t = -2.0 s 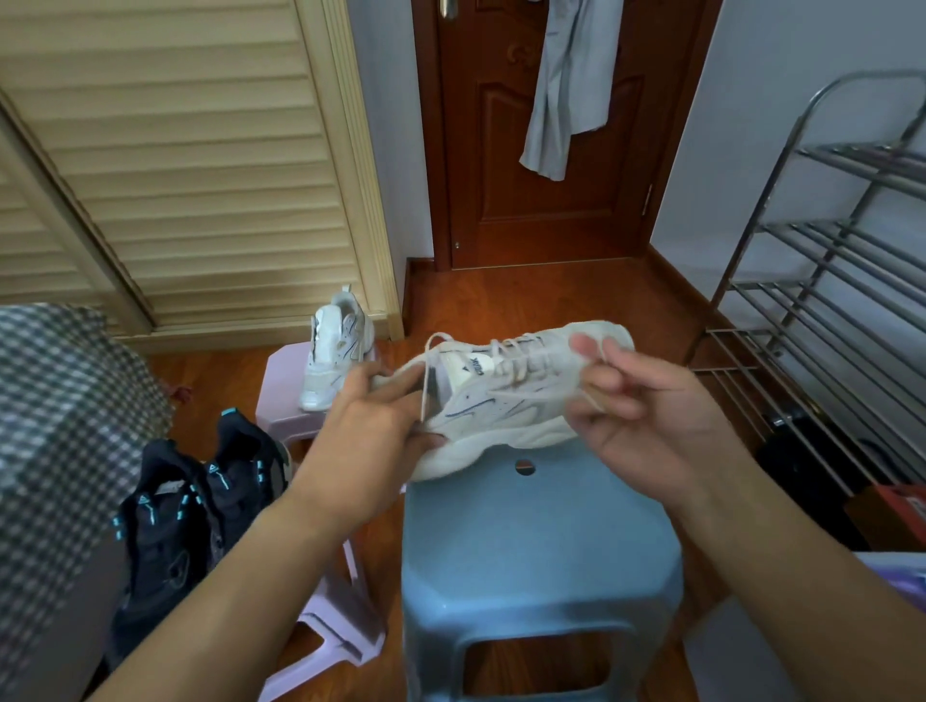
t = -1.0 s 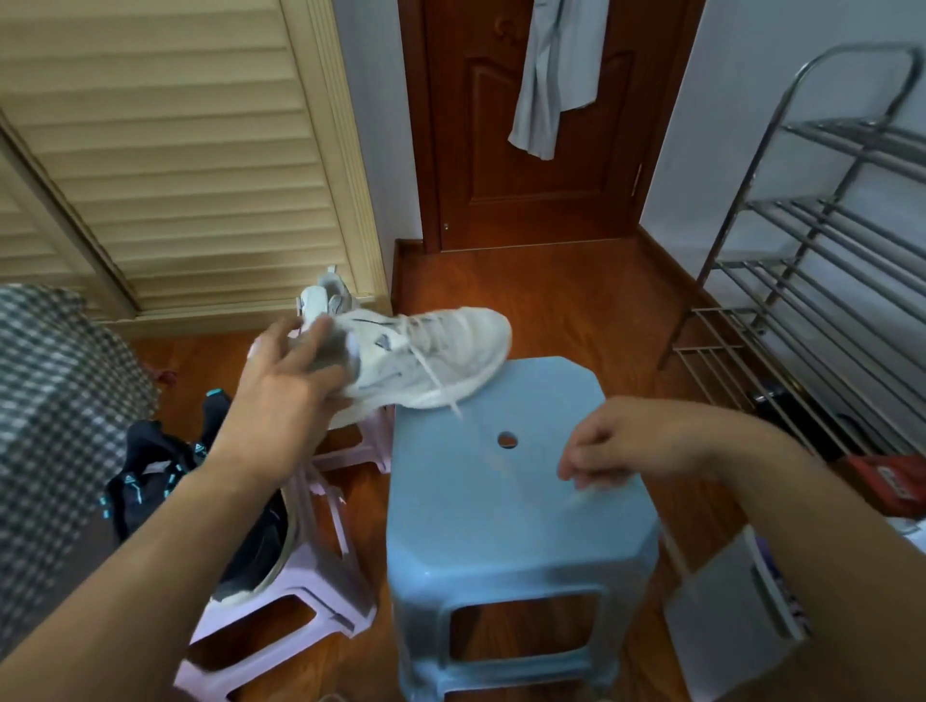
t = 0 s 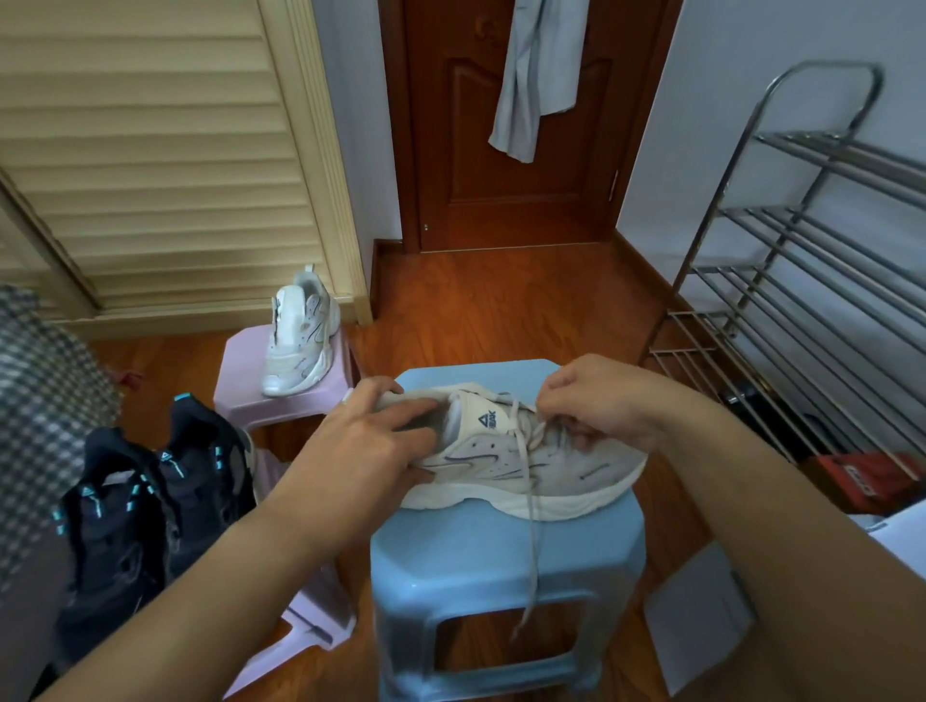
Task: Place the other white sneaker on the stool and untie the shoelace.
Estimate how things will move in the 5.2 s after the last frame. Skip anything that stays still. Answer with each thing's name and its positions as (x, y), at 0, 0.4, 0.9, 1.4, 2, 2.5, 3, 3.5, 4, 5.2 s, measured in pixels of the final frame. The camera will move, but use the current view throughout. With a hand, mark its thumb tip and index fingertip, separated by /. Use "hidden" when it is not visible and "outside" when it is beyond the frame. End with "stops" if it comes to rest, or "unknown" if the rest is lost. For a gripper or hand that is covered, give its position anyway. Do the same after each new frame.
white sneaker with dark tongue logo: (499, 457) (499, 456) (492, 447) (504, 454) (502, 461) (495, 451) (492, 449) (476, 435) (385, 361) (465, 357)
flat off-white shoelace: (524, 437) (520, 435) (516, 428) (528, 436) (523, 439) (529, 413) (539, 415) (511, 387) (490, 329) (498, 340)
left hand: (423, 486)/(427, 463) (411, 485)/(418, 477) (413, 489)/(410, 472) (415, 486)/(425, 474) (413, 496)/(423, 476) (415, 491)/(423, 469) (413, 492)/(414, 470) (415, 475)/(417, 456) (311, 413)/(314, 402) (362, 450)/(388, 425)
right hand: (536, 409)/(549, 417) (509, 389)/(505, 399) (500, 383)/(499, 387) (510, 385)/(501, 394) (509, 395)/(495, 400) (550, 354)/(528, 329) (574, 345)/(570, 341) (494, 408)/(505, 404) (589, 324)/(628, 357) (503, 346)/(507, 348)

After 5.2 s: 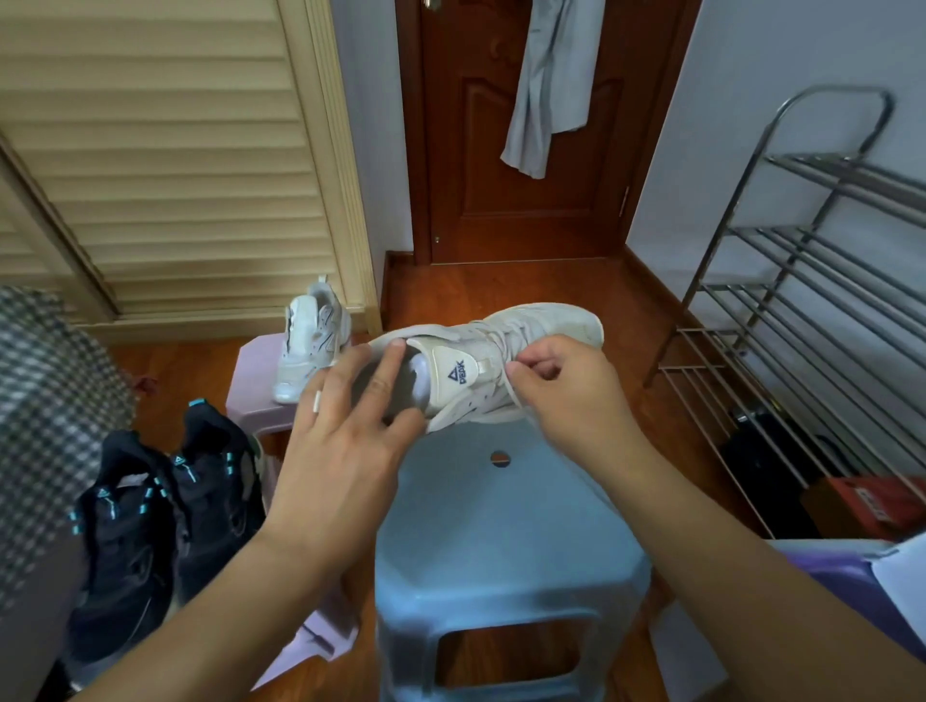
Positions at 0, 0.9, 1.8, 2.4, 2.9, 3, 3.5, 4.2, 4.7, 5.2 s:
white sneaker with dark tongue logo: (475, 371) (442, 371) (443, 401) (462, 432) (461, 429) (465, 432) (466, 449) (458, 451) (451, 446) (444, 453)
flat off-white shoelace: (506, 355) (466, 394) (476, 401) (498, 432) (500, 411) (513, 411) (501, 431) (517, 426) (476, 419) hidden
left hand: (371, 459)/(398, 436) (348, 472)/(374, 434) (335, 495)/(365, 455) (369, 499)/(397, 475) (361, 479)/(389, 463) (362, 481)/(392, 467) (356, 491)/(384, 480) (361, 490)/(373, 483) (420, 444)/(396, 443) (419, 453)/(395, 446)
right hand: (512, 361)/(516, 363) (542, 488)/(514, 534) (523, 375)/(518, 380) (508, 390)/(504, 404) (545, 325)/(564, 348) (555, 339)/(560, 349) (538, 350)/(532, 353) (671, 367)/(683, 378) (488, 439)/(496, 440) (471, 443)/(479, 448)

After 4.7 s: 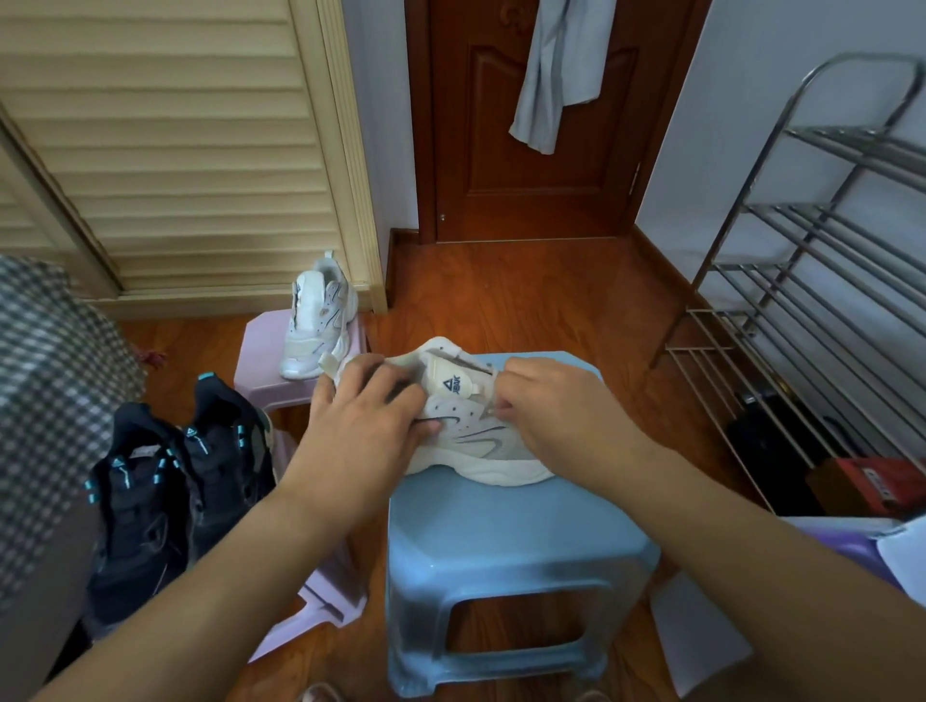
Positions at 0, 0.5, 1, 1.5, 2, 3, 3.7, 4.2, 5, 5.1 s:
white sneaker with dark tongue logo: (463, 420) (457, 426) (457, 425) (454, 423) (457, 412) (445, 392) (452, 394) (460, 420) (478, 458) (482, 459)
flat off-white shoelace: (489, 394) hidden hidden hidden hidden (513, 418) (516, 420) (522, 420) (534, 444) (531, 442)
left hand: (432, 417)/(408, 416) (432, 426)/(407, 419) (432, 419)/(407, 417) (435, 417)/(412, 416) (434, 413)/(411, 416) (399, 414)/(386, 405) (394, 428)/(390, 428) (415, 439)/(418, 431) (424, 486)/(415, 465) (424, 482)/(421, 455)
right hand: (500, 413)/(509, 414) (483, 417)/(492, 422) (481, 424)/(491, 427) (466, 439)/(482, 416) (474, 413)/(487, 401) (462, 592)/(511, 590) (514, 366)/(514, 376) (539, 394)/(547, 407) (574, 403)/(573, 399) (571, 394)/(567, 393)

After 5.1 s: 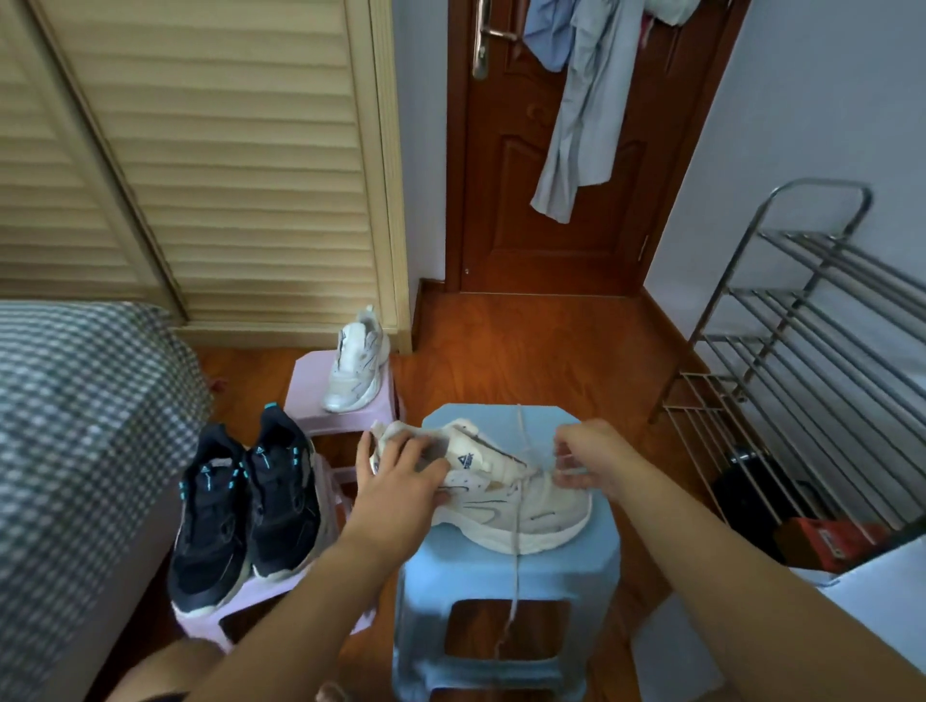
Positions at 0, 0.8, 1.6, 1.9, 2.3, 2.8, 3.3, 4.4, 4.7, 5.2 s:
white sneaker with dark tongue logo: (485, 488) (469, 481) (473, 490) (474, 491) (471, 489) (457, 482) (466, 458) (462, 430) (401, 383) (381, 398)
flat off-white shoelace: (522, 478) (508, 480) (519, 474) (509, 481) (518, 476) (518, 450) (513, 452) (522, 444) (517, 397) (477, 415)
left hand: (440, 502)/(439, 481) (423, 487)/(425, 463) (411, 499)/(420, 468) (418, 492)/(427, 462) (411, 495)/(412, 473) (403, 514)/(410, 496) (416, 508)/(429, 484) (419, 454)/(413, 442) (359, 389)/(346, 391) (316, 435)/(337, 401)
right hand: (555, 443)/(552, 442) (518, 460)/(501, 450) (566, 422)/(551, 423) (510, 465)/(498, 465) (575, 402)/(571, 403) (501, 472)/(498, 486) (477, 485)/(477, 494) (542, 487)/(514, 474) (567, 459)/(537, 426) (619, 490)/(603, 494)

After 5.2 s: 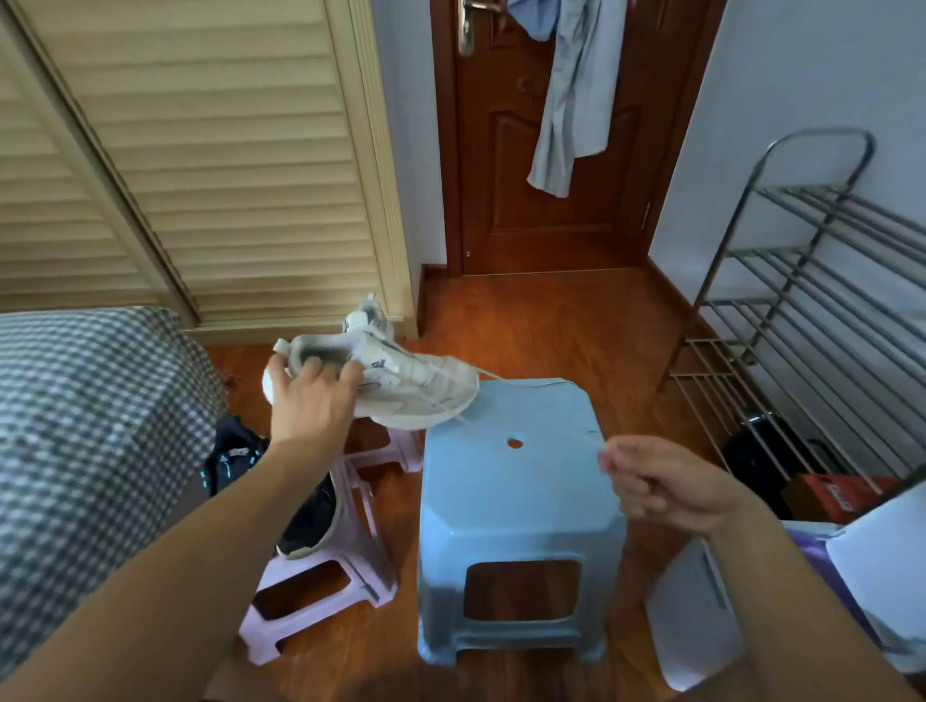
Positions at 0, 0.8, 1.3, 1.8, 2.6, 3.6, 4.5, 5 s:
white sneaker with dark tongue logo: (379, 379) (450, 374) (482, 374) (456, 408) (416, 409) (448, 392) (512, 431) (522, 439)
flat off-white shoelace: (466, 388) (525, 387) (546, 463) (525, 452) (470, 401) (673, 384) (821, 468) hidden
left hand: (319, 417)/(337, 384) (381, 401)/(399, 392) (410, 392)/(434, 396) (371, 406)/(398, 408) (341, 418)/(354, 420) (411, 439)/(421, 420) (470, 465)/(480, 459) (472, 473)/(482, 464)
right hand: (603, 450)/(592, 456) (542, 384)/(544, 396) (548, 382)/(548, 386) (587, 417)/(594, 435) (492, 448)/(497, 393) (721, 329)/(714, 319) (874, 416)/(871, 409) (757, 485)/(747, 476)

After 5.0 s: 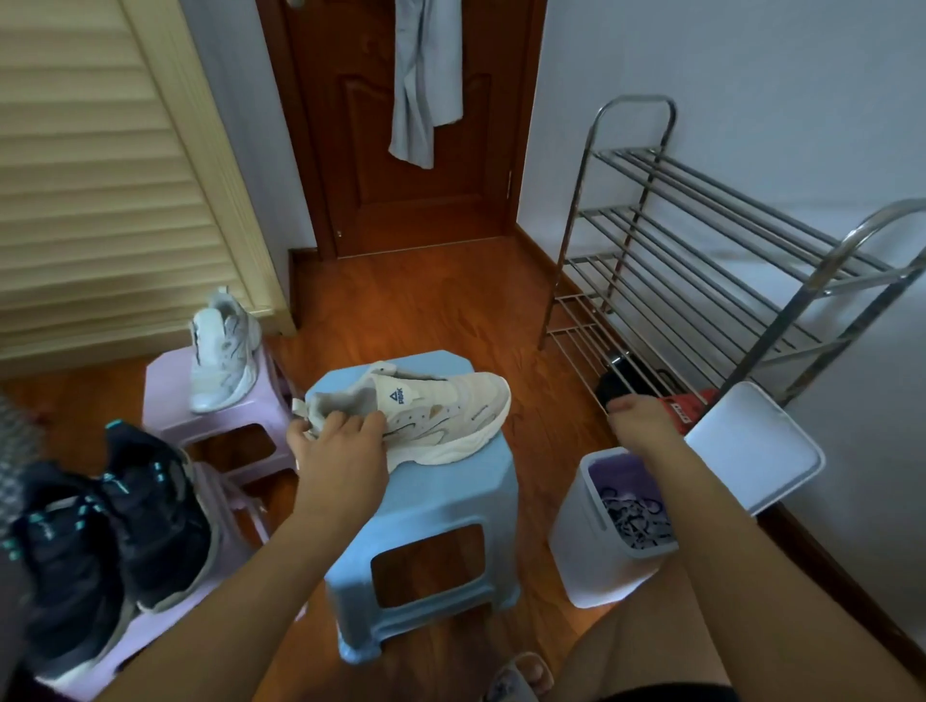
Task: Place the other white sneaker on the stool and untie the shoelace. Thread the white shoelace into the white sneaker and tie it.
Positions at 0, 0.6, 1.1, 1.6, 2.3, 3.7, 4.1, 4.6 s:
white sneaker with dark tongue logo: (412, 414) (363, 417) (373, 409) stops
white shoelace: hidden hidden hidden hidden hidden outside outside (327, 666)
left hand: (355, 461)/(363, 450) (338, 437)/(343, 384) (199, 534)/(208, 491) unknown
right hand: (614, 415)/(607, 408) (382, 436)/(388, 394) (205, 423)/(192, 409) outside unknown

